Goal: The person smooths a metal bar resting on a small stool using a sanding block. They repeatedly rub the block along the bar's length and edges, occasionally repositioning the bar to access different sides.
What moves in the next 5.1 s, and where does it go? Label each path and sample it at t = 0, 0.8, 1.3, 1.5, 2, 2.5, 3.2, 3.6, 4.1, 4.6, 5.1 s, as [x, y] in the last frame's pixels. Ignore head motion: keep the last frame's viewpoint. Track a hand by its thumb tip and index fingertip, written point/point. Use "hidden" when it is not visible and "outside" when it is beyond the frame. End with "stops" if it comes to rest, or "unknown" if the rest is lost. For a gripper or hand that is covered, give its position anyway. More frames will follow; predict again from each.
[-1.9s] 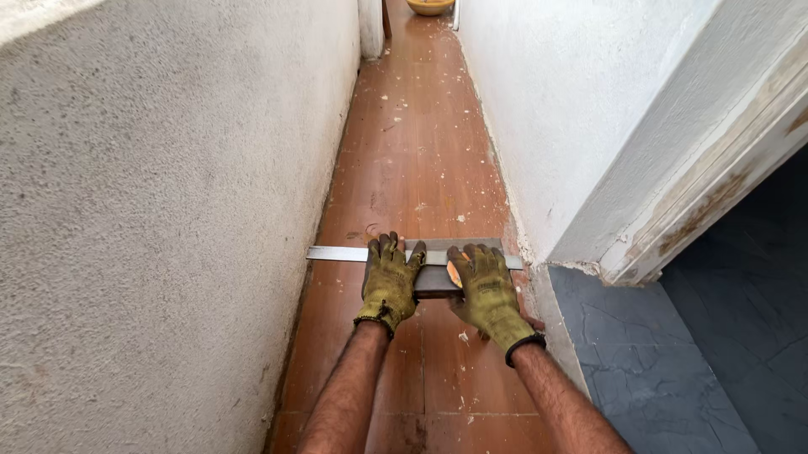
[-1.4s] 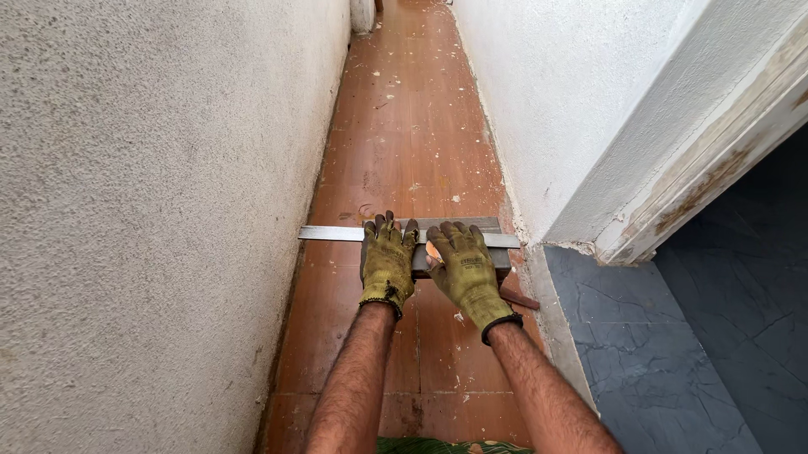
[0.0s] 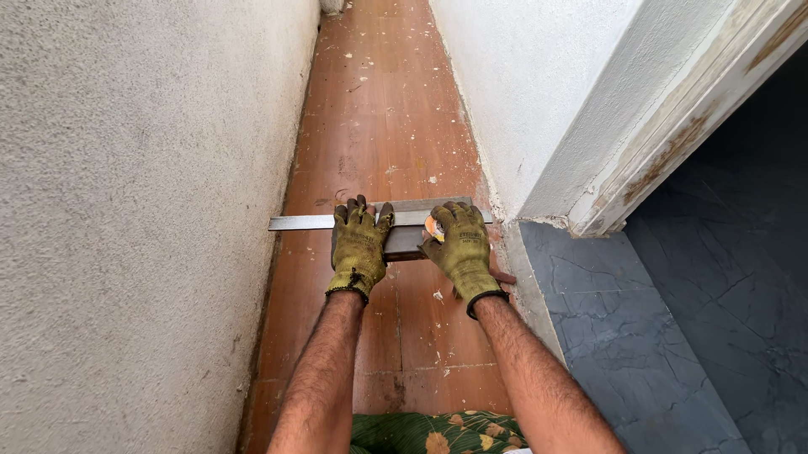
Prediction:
flat silver metal bar: [381, 219] [388, 251] [387, 254] [388, 266] [388, 272] [388, 271] [385, 296] [387, 290] [384, 287] [390, 283] [393, 286]
sanding block with orange label: [437, 227] [427, 264] [432, 263] [436, 275] [434, 280] [440, 277] [441, 304] [441, 267] [433, 274] [440, 276] [435, 282]
left hand: [380, 260]/[386, 204] [379, 284]/[390, 236] [380, 296]/[389, 238] [381, 309]/[391, 248] [416, 304]/[388, 257] [408, 288]/[388, 253] [404, 336]/[392, 284] [409, 290]/[395, 274] [409, 286]/[392, 258] [418, 287]/[402, 260] [411, 287]/[400, 257]
right hand: [428, 234]/[438, 211] [419, 265]/[429, 241] [420, 272]/[433, 247] [423, 281]/[433, 254] [426, 289]/[435, 262] [429, 286]/[436, 260] [431, 318]/[433, 287] [428, 275]/[438, 252] [426, 290]/[432, 255] [428, 291]/[440, 259] [428, 294]/[431, 259]

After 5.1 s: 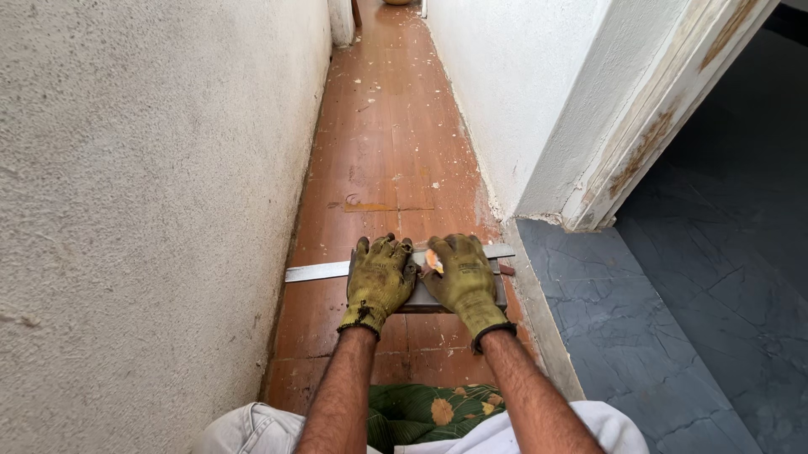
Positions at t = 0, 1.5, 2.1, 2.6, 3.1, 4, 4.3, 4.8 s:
sanding block with orange label: [437, 260] [435, 264] [436, 265] [431, 265] [447, 256] [456, 259] [459, 263] [469, 263]
right hand: [431, 270]/[433, 240] [430, 274]/[430, 243] [431, 271]/[438, 242] [430, 277]/[430, 248] [439, 275]/[443, 243] [441, 267]/[448, 238] [445, 274]/[451, 243] [450, 270]/[457, 243]

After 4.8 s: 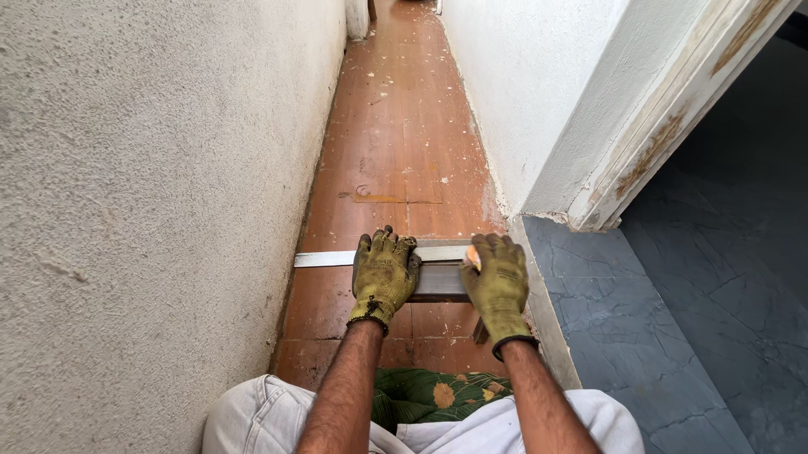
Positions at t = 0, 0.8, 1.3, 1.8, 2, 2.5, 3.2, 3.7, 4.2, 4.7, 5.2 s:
sanding block with orange label: [475, 257] [468, 256] [456, 254] [454, 256] [455, 255] [455, 254] [443, 255] [462, 254] stops
right hand: [456, 263]/[464, 237] [458, 268]/[462, 241] [448, 265]/[458, 242] [446, 261]/[457, 236] [445, 261]/[456, 238] [443, 262]/[454, 240] [436, 264]/[445, 239] [452, 262]/[460, 239] [447, 264]/[457, 239] stops

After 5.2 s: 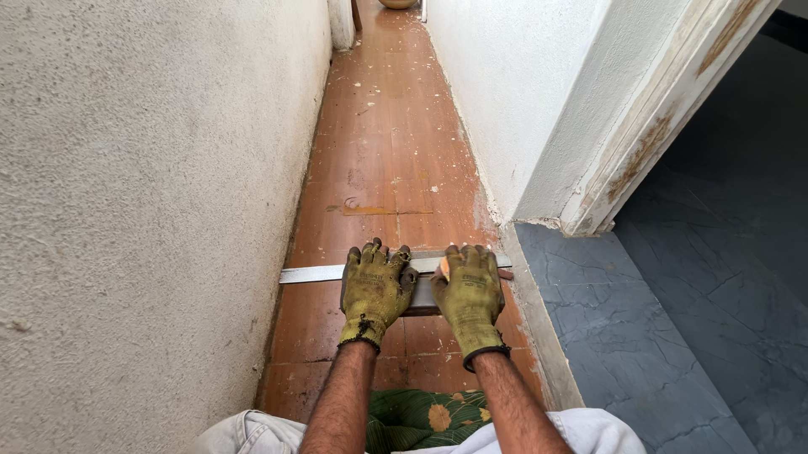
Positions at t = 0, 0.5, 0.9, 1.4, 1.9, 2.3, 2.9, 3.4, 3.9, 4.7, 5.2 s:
flat silver metal bar: [396, 267] [394, 265] [395, 268] [395, 266] [393, 250] [392, 249] [389, 250] [392, 248] stops
sanding block with orange label: [447, 267] [444, 267] [434, 273] [444, 263] [441, 249] [439, 246] [436, 247] [437, 245] [441, 243] [433, 251] [436, 252]
left hand: [411, 270]/[399, 249] [413, 269]/[400, 247] [412, 268]/[400, 246] [412, 268]/[400, 246] [409, 259]/[398, 240] [408, 250]/[395, 232] stops
right hand: [433, 279]/[442, 248] [435, 272]/[439, 247] [432, 282]/[437, 252] [436, 272]/[442, 242] [432, 263]/[440, 236] [431, 253]/[438, 228] [428, 252]/[436, 228] [425, 251]/[436, 230] [432, 248]/[433, 226] [430, 262]/[435, 238] [432, 259]/[436, 235]

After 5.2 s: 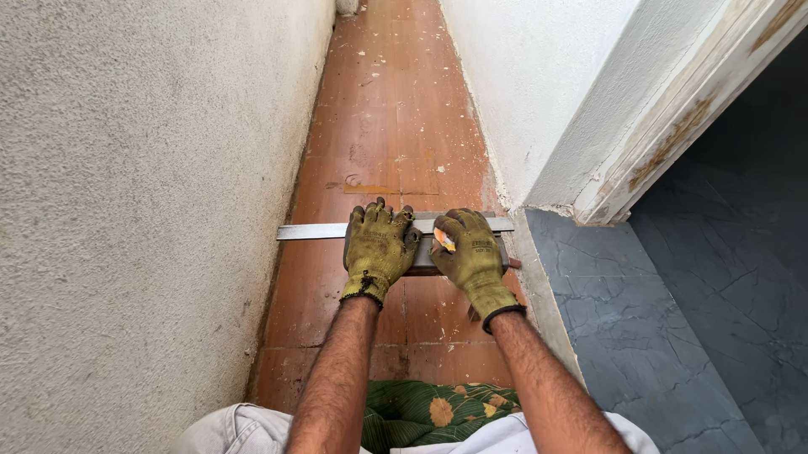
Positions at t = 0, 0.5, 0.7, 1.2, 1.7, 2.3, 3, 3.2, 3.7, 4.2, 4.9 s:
sanding block with orange label: [446, 240] [448, 237] [441, 240] [432, 240] [438, 238] [454, 231] [452, 221] [452, 221] [451, 224] [442, 222] [435, 223]
right hand: [441, 247]/[446, 222] [444, 249]/[449, 222] [440, 248]/[442, 223] [432, 253]/[435, 231] [432, 245]/[439, 227] [442, 236]/[453, 221] [443, 227]/[447, 210] [443, 228]/[448, 210] [445, 229]/[450, 212] [439, 229]/[439, 212] [434, 235]/[435, 214]

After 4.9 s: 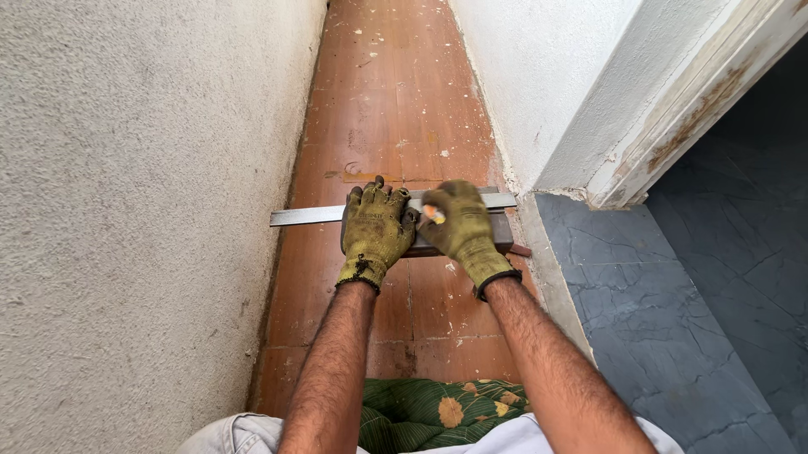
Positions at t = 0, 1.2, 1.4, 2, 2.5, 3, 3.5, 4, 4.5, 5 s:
sanding block with orange label: [436, 213] [464, 210] [461, 215] [460, 217] [458, 216] [440, 221] [456, 213] [444, 221] [441, 224] [427, 224]
right hand: [434, 225]/[435, 203] [450, 231]/[452, 204] [450, 223]/[456, 200] [448, 221]/[457, 200] [446, 224]/[456, 202] [423, 234]/[431, 206] [443, 231]/[442, 211] [431, 239]/[430, 209] [433, 229]/[434, 202] [433, 236]/[435, 211]

